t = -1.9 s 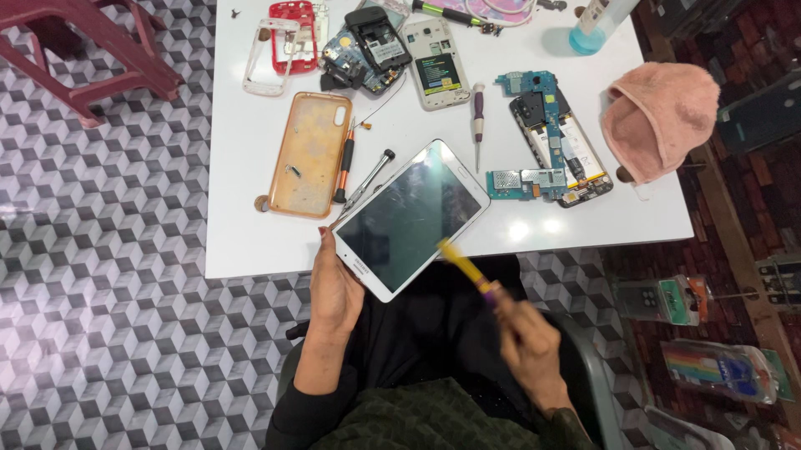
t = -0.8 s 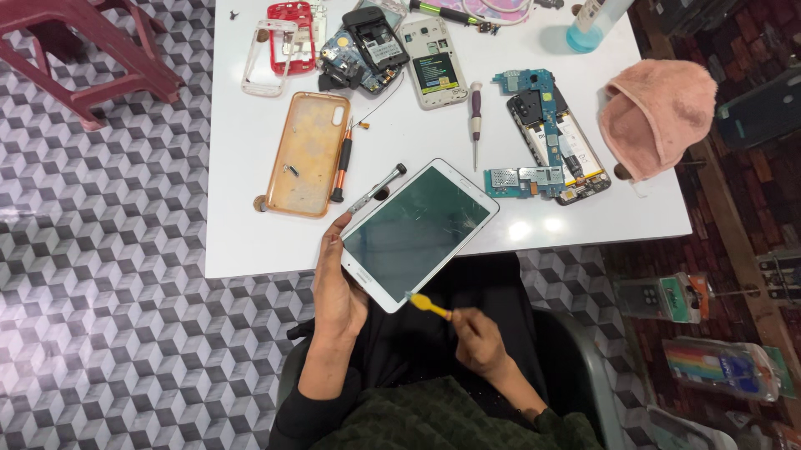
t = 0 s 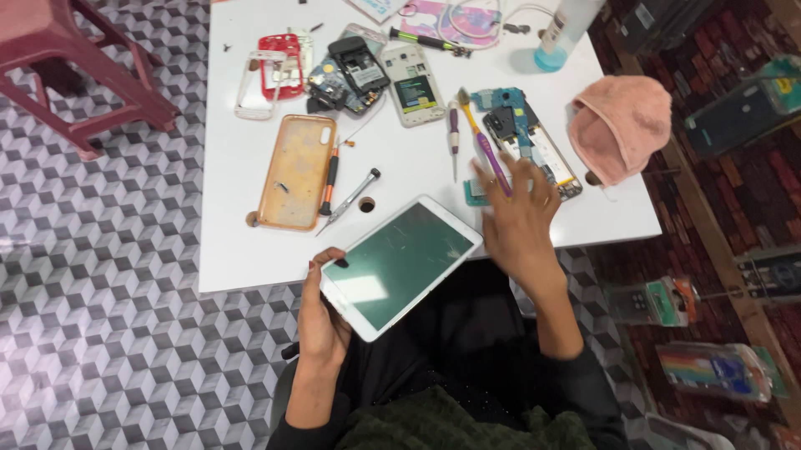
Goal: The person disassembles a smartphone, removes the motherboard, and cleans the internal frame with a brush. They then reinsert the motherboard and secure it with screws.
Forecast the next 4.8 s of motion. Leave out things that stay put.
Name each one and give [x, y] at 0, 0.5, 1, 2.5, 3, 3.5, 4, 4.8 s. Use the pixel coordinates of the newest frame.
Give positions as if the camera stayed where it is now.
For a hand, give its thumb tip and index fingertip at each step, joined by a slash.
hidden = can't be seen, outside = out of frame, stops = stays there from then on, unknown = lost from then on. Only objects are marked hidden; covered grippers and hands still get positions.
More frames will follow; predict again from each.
white tablet with open back: [400, 266] [463, 261] [421, 241] [401, 203] stops
blue C-shaped motherboard: [522, 140] [522, 140] [522, 140] [522, 140] [529, 136] [543, 132] [577, 135] [380, 199]
silver screwdriver with black cap: [350, 200] [350, 200] [357, 197] [338, 189] stops
left hand: [311, 264]/[339, 256] [351, 284]/[359, 255] [333, 235]/[332, 218] [349, 296]/[353, 291] [360, 311]/[362, 308] [410, 299]/[393, 274] [425, 281]/[420, 266] [384, 246]/[387, 219]
right hand: [489, 217]/[477, 176] [509, 283]/[514, 271] [476, 247]/[488, 210] [529, 179]/[552, 154] [528, 158]/[555, 143] [554, 139]/[563, 125] [587, 147]/[594, 128] [400, 238]/[398, 225]

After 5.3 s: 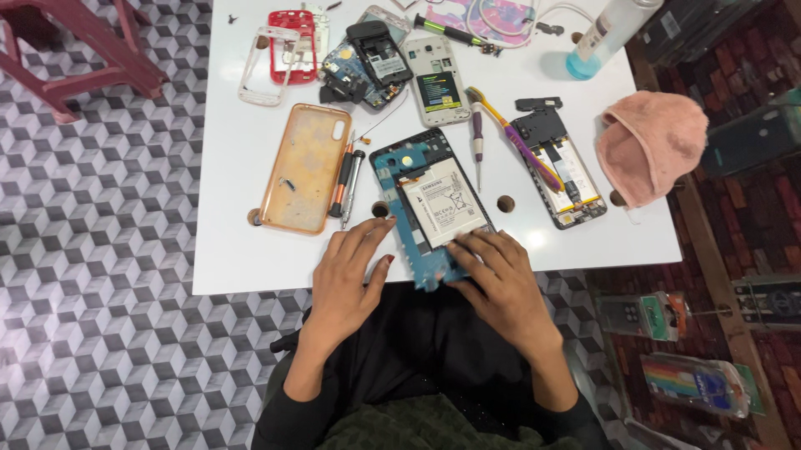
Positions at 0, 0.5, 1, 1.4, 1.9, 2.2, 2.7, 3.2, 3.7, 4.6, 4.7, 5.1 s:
white tablet with open back: [436, 204] [449, 223] [449, 223] [441, 211] [442, 212] [448, 217] stops
blue C-shaped motherboard: [400, 222] [449, 224] [409, 203] [421, 244] [388, 249] [391, 272] [415, 265] [416, 263] [432, 272] [426, 241] stops
left hand: [388, 260]/[391, 219] [383, 247]/[372, 206] [391, 222]/[389, 208] [416, 260]/[431, 246] [382, 261]/[383, 244] [376, 264]/[365, 235] [406, 256]/[392, 226] [389, 250]/[351, 211] [387, 250]/[352, 208] [396, 203]/[379, 180] [389, 201]/[373, 177] [384, 203]/[381, 187]
right hand: [459, 285]/[452, 246] [518, 219]/[526, 220] [468, 211]/[461, 195] [465, 224]/[458, 199] [469, 232]/[471, 211] [462, 310]/[470, 293] [462, 312]/[470, 305] [468, 309]/[470, 302] [496, 294]/[501, 294] [466, 288]/[474, 278] stops

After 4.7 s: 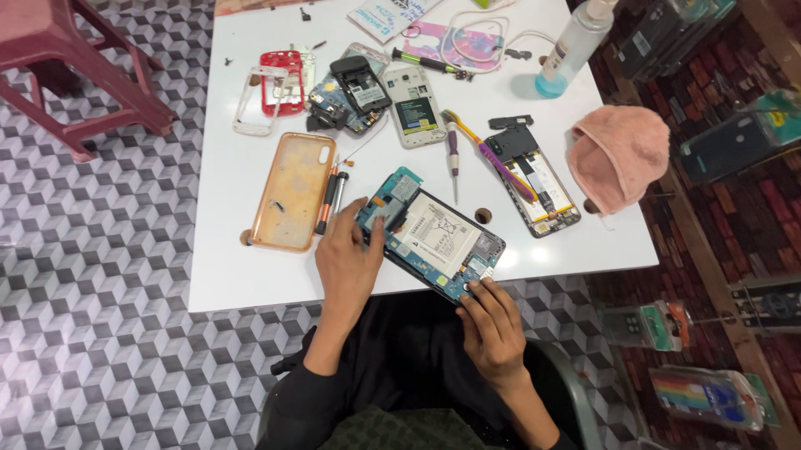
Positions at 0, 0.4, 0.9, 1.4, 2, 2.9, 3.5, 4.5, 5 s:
white tablet with open back: [434, 234] [434, 236] [440, 236] [440, 245] [443, 237] [443, 236] [450, 229] [443, 238] [436, 238]
blue C-shaped motherboard: [416, 257] [415, 261] [434, 260] [439, 266] [436, 260] [437, 263] [443, 261] [435, 262] [430, 262]
purple and white screwdriver: [453, 157] [453, 157] [453, 157] [453, 157] [453, 157] [401, 110] [293, 183] [366, 153] [420, 176]
silver screwdriver with black cap: [335, 205] [335, 205] [335, 205] [351, 209] [386, 186] [347, 173] stops
left hand: [379, 221]/[363, 198] [374, 223]/[371, 208] [391, 222]/[389, 206] [404, 228]/[396, 223] [410, 229]/[402, 223] [409, 229]/[402, 222] [415, 235]/[405, 225] [404, 228]/[387, 206] [400, 232]/[366, 191]
right hand: [462, 304]/[466, 295] [465, 304]/[468, 293] [481, 240]/[485, 227] [376, 192]/[358, 180] [415, 167]/[396, 158] [421, 122]/[421, 120] [321, 188]/[316, 181] [393, 157]/[386, 149] [438, 175]/[434, 168]

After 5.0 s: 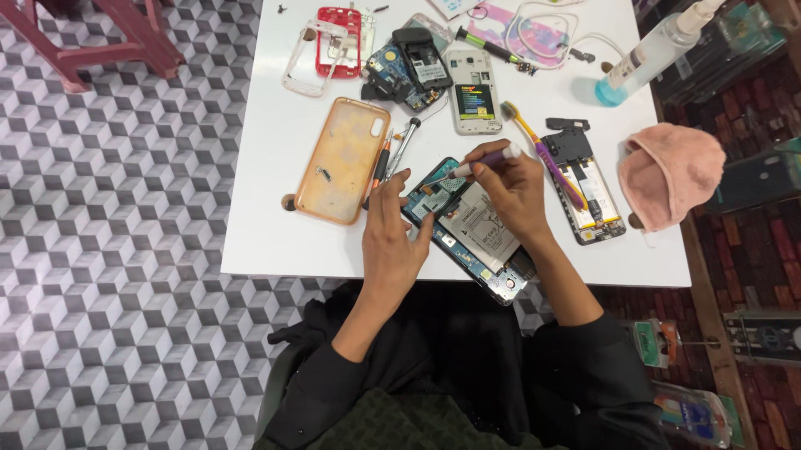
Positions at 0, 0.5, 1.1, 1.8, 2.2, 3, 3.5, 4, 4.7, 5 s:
purple and white screwdriver: [476, 165] [497, 158] [507, 156] [505, 156] [504, 156] [481, 119] [472, 116] [475, 127] [485, 129] [489, 122]
left hand: [429, 217]/[404, 171] [424, 218]/[416, 177] [426, 216]/[418, 188] [427, 217]/[420, 189] [428, 218]/[420, 188] [430, 216]/[422, 187] [429, 220]/[421, 190] stops
right hand: [476, 166]/[472, 158] [482, 159]/[479, 152] [483, 156]/[481, 150] [485, 157]/[484, 150] [485, 156]/[483, 150] [448, 133]/[469, 102] [439, 146]/[464, 109] [443, 155]/[465, 121] [431, 158]/[451, 123] [427, 153]/[459, 115]

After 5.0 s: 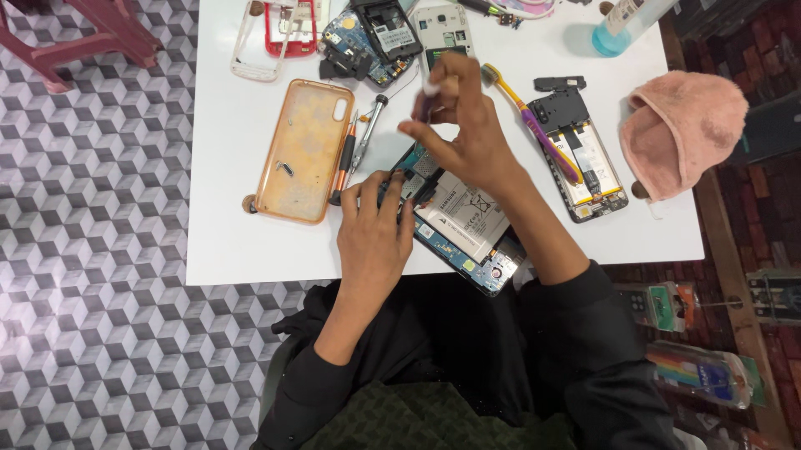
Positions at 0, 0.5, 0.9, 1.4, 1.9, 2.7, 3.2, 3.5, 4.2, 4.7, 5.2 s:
white tablet with open back: [457, 217] [460, 214] [470, 216] [480, 197] [479, 197] [462, 213] stops
blue C-shaped motherboard: [442, 246] [445, 244] [451, 240] [451, 230] [451, 231] [453, 236] stops
purple and white screwdriver: [424, 112] [424, 114] [352, 104] [327, 146] [326, 146] [445, 122] [436, 131] [434, 132] [416, 140] [399, 130] [400, 133]
left hand: [409, 203]/[399, 173] [408, 211]/[398, 186] [416, 217]/[407, 198] [424, 221]/[413, 209] [422, 219]/[410, 207] [410, 211]/[402, 205] stops
right hand: [406, 130]/[435, 84] [411, 125]/[436, 80] [344, 118]/[375, 67] [321, 163]/[341, 117] [319, 162]/[342, 116] [434, 135]/[477, 100] [426, 145]/[467, 109] [424, 144]/[464, 109] [412, 154]/[437, 117] [377, 146]/[402, 93] [393, 147]/[411, 109]

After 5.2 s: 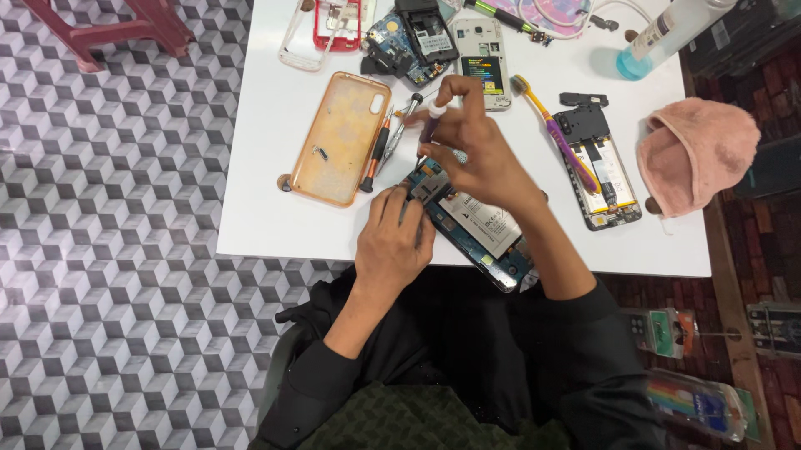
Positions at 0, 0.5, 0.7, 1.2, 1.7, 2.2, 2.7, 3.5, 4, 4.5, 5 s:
white tablet with open back: [476, 220] [474, 217] [473, 216] [473, 214] [488, 197] [491, 203] [490, 209] [476, 214] stops
blue C-shaped motherboard: [461, 240] [458, 236] [456, 235] [457, 233] [456, 159] [461, 156] [467, 236] stops
purple and white screwdriver: [428, 131] [429, 130] [432, 131] [450, 119] [347, 137] [371, 125] [390, 120] [460, 139] [454, 143] [448, 142] [430, 139]
right hand: [418, 145]/[442, 109] [406, 142]/[446, 106] [409, 143]/[445, 107] [427, 123]/[472, 96] [350, 140]/[371, 107] [370, 127]/[389, 94] [387, 124]/[415, 92] [454, 146]/[492, 122] [447, 149]/[486, 124] [442, 150]/[475, 122] [427, 144]/[447, 107]

